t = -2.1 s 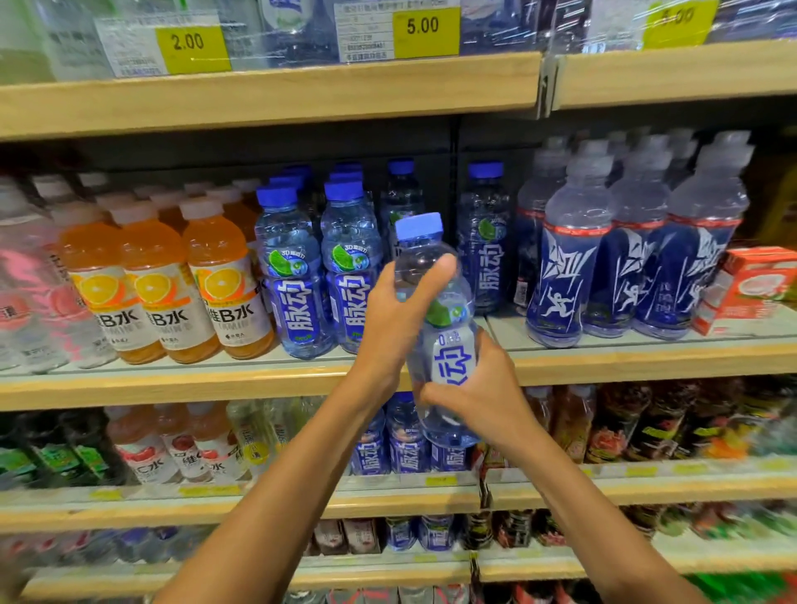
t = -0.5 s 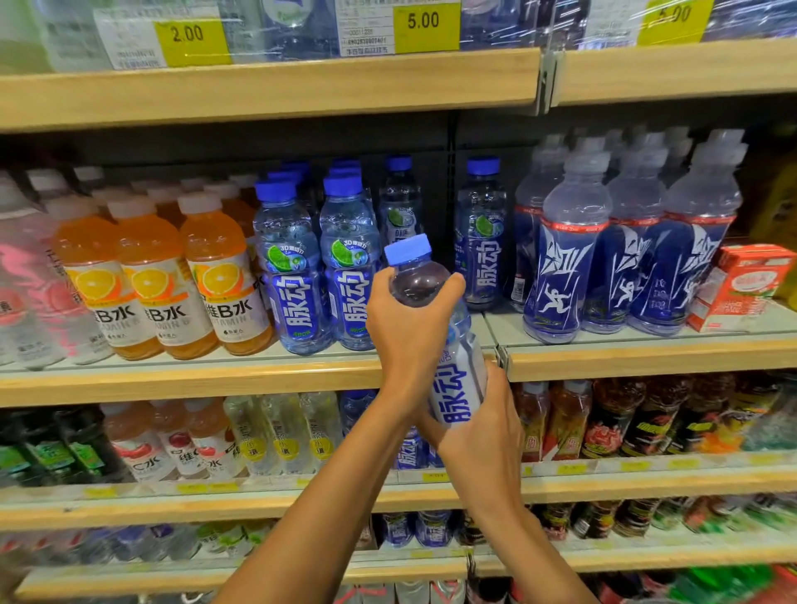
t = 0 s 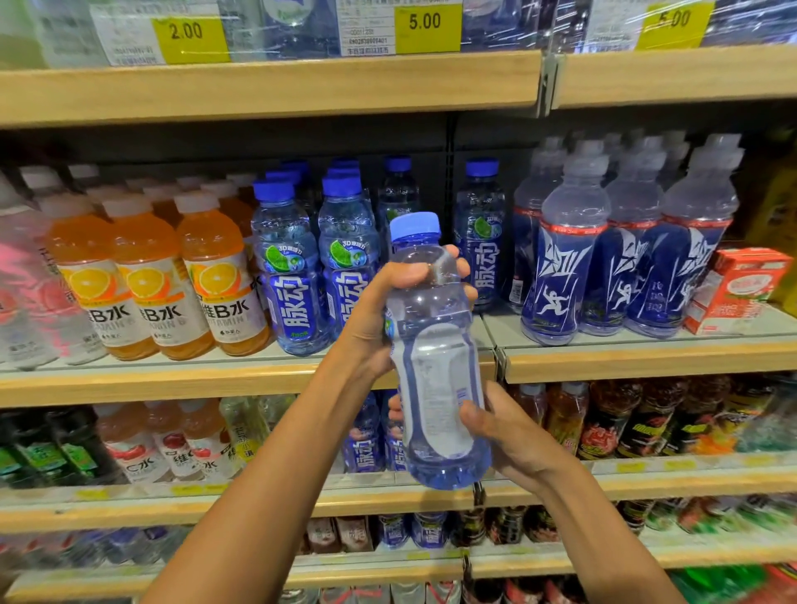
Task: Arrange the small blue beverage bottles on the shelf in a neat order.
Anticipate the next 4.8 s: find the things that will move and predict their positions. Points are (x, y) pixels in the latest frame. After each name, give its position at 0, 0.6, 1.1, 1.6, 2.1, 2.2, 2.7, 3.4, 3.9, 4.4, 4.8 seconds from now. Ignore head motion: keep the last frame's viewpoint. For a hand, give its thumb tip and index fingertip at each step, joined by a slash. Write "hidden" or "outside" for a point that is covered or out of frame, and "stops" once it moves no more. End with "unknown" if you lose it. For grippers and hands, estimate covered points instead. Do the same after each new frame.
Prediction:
small blue bottle with white label: (435, 355) (481, 306) (503, 261) (489, 253) (476, 235) (474, 234) (469, 221) stops
small blue bottle with white label: (397, 199) (397, 199) (397, 199) (397, 199) (397, 199) (397, 199) (397, 199) (399, 209) (403, 212) (423, 254) (387, 342)
left hand: (443, 277)/(470, 258) (423, 294)/(435, 300) (438, 377)/(440, 348) (438, 372)/(434, 346) (437, 373)/(432, 349) (437, 373)/(432, 349) (425, 366)/(421, 349) (421, 371)/(420, 344) (421, 370)/(418, 343) (367, 282)/(389, 283) (450, 262)/(431, 258)
right hand: (456, 427)/(420, 383) (437, 363)/(491, 327) (456, 304)/(515, 293) (472, 322)/(516, 294) (464, 296)/(495, 286) (466, 291)/(495, 284) (453, 291)/(456, 281) (380, 259)/(411, 237) (384, 262)/(425, 233) (414, 318)/(445, 277) (381, 388)/(417, 346)

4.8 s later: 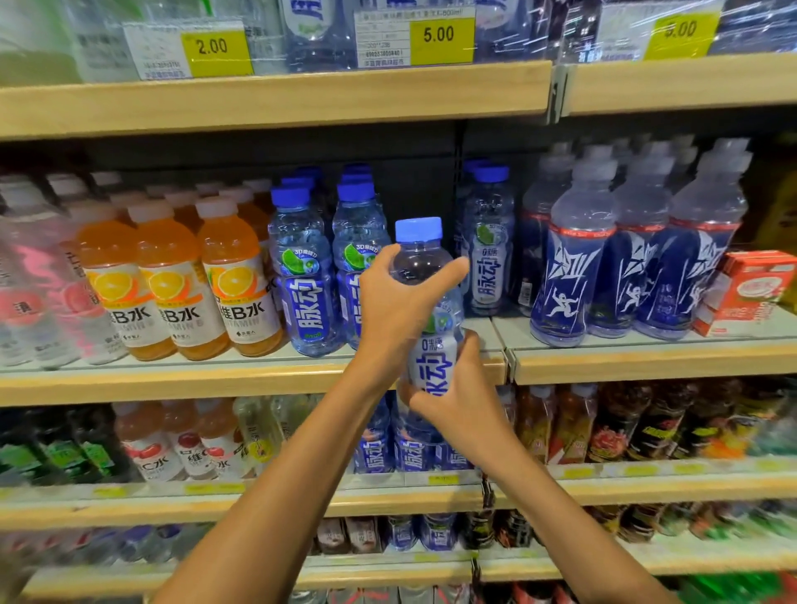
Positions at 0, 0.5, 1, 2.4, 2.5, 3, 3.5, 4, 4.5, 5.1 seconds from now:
small blue bottle with white label: (428, 330) (421, 351) (443, 327) (501, 287) (509, 279) (506, 270) (505, 262) stops
small blue bottle with blue label: (360, 255) (360, 255) (360, 255) (360, 255) (360, 255) (360, 255) (360, 255) (360, 255) (352, 263) (359, 283)
left hand: (462, 264)/(443, 260) (425, 257)/(464, 250) (422, 250)/(424, 266) (444, 320)/(441, 313) (447, 359)/(443, 338) (446, 371)/(440, 347) (444, 373)/(439, 344) (437, 364)/(433, 351) (325, 388)/(339, 363) (316, 389)/(339, 358)
right hand: (394, 388)/(429, 347) (423, 389)/(373, 387) (407, 369)/(429, 352) (464, 335)/(497, 311) (471, 323)/(508, 302) (477, 326)/(528, 300) (487, 316)/(524, 296) (496, 348)/(498, 332) (348, 310)/(386, 286) (361, 314)/(393, 291)

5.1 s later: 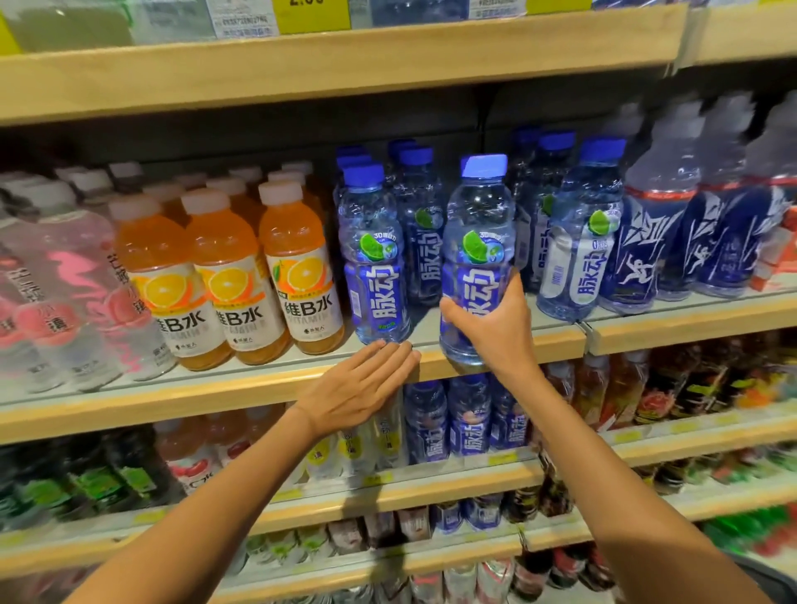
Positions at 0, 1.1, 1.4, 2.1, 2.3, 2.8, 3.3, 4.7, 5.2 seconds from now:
small blue bottle with blue label: (477, 262) (474, 333) (510, 311) (502, 289) (495, 296) (548, 299) (530, 271) (497, 207) (528, 190)
left hand: (391, 382)/(413, 347) (484, 257)/(474, 251) (482, 221)/(499, 219) (482, 218)/(459, 225) (482, 230)/(453, 229) (464, 225)/(499, 222) (451, 231)/(469, 249) (468, 354)/(453, 337) (460, 352)/(445, 341)
right hand: (442, 298)/(478, 270) (438, 372)/(450, 324) (516, 346)/(422, 362) (440, 343)/(482, 303) (434, 358)/(493, 302) (479, 367)/(426, 345) (447, 342)/(479, 306) (464, 263)/(501, 246) (430, 272)/(451, 266)

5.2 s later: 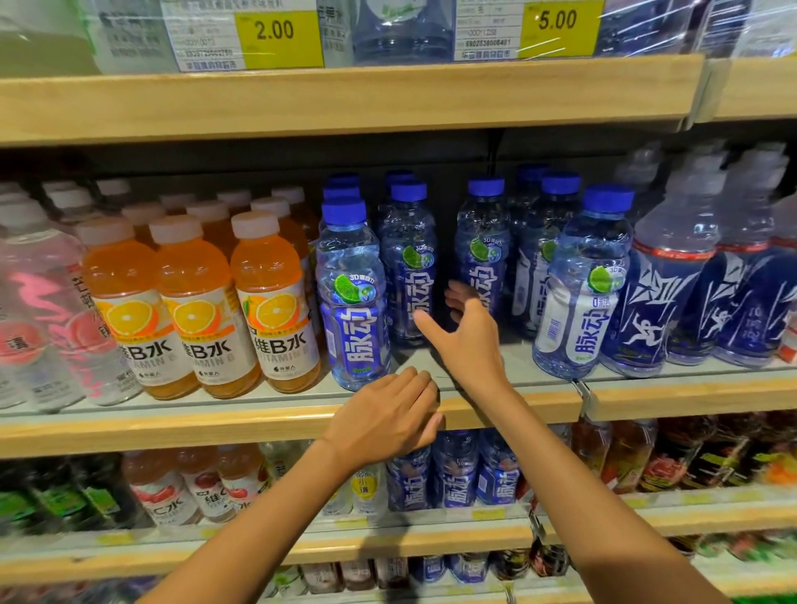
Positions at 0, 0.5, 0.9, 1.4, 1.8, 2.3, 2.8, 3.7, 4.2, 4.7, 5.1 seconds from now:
small blue bottle with blue label: (410, 262) (412, 265) (463, 271) (455, 359) (436, 355) (457, 372) (461, 341) (459, 373) (513, 311) (501, 296) (489, 278)
left hand: (441, 405)/(427, 390) (437, 406)/(426, 393) (439, 409)/(426, 392) (492, 292)/(461, 272) (468, 298)/(464, 270) (458, 293)/(480, 287) (500, 269)/(458, 260) (457, 302)/(501, 286) (451, 400)/(440, 376) (447, 414)/(441, 381) (449, 413)/(444, 380)
right hand: (416, 313)/(441, 307) (386, 297)/(427, 278) (428, 303)/(467, 281) (414, 407)/(451, 357) (503, 385)/(441, 374) (464, 442)/(405, 403) (419, 408)/(482, 357) (423, 435)/(432, 388) (464, 342)/(520, 317) (467, 350)/(519, 318) (465, 325)/(515, 300)

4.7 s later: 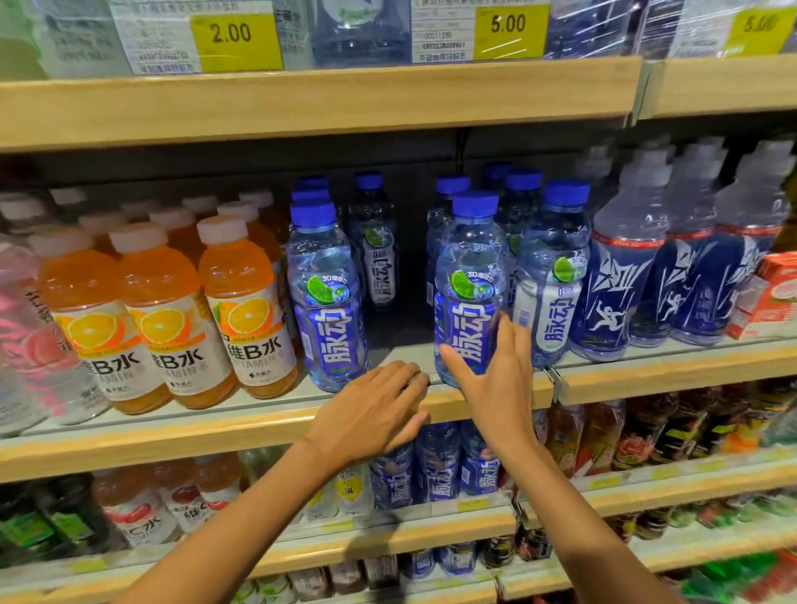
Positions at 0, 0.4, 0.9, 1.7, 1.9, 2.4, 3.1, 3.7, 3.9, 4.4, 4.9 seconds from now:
small blue bottle with blue label: (472, 290) (460, 273) (463, 261) stops
small blue bottle with white label: (375, 243) (375, 243) (375, 243) (375, 243) (376, 241) (380, 246) (418, 314) (393, 391) (399, 403) (431, 403) (441, 378)
left hand: (426, 408)/(419, 377) (427, 408)/(422, 375) (426, 408)/(420, 376) (320, 426)/(325, 389) (322, 426)/(325, 391) (322, 425)/(323, 390) (324, 408)/(315, 393) (423, 312)/(404, 302) (400, 311)/(413, 300) (417, 303)/(440, 312) (467, 285)/(427, 289)
right hand: (443, 345)/(490, 311) (440, 320)/(486, 294) (447, 305)/(485, 283) (391, 302)/(395, 300) (367, 284)/(396, 262) (366, 287)/(396, 264) (393, 355)/(424, 321) (369, 451)/(396, 390) (450, 420)/(384, 403) (443, 487)/(405, 425) (400, 443)/(457, 394)

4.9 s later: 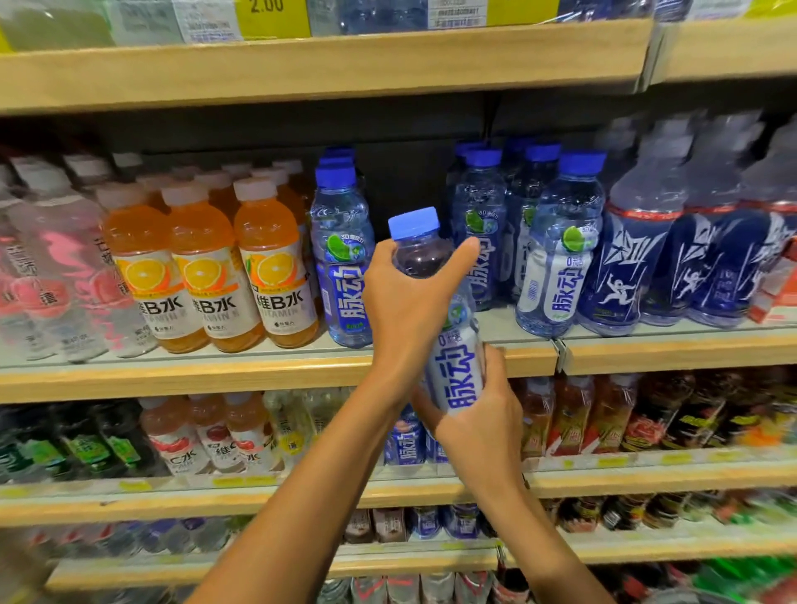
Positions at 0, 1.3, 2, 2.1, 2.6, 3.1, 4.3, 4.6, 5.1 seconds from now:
small blue bottle with white label: (440, 326) (500, 271) (492, 255) stops
small blue bottle with blue label: (344, 258) (344, 258) (344, 258) (344, 258) (344, 258) (344, 258) (347, 265) (277, 300) (217, 321)
left hand: (470, 243)/(434, 249) (437, 329)/(429, 322) (444, 360)/(432, 344) (444, 360)/(432, 344) (444, 361)/(434, 343) (369, 373)/(372, 358) (321, 344)/(324, 332) (295, 224)/(310, 223) (259, 221)/(295, 213)
right hand: (401, 386)/(459, 350) (450, 324)/(520, 285) (466, 318)/(520, 290) (468, 320)/(521, 291) (478, 311)/(521, 288) (461, 337)/(471, 319) (346, 297)/(377, 274) (289, 342)/(330, 304) (324, 311)/(290, 323)

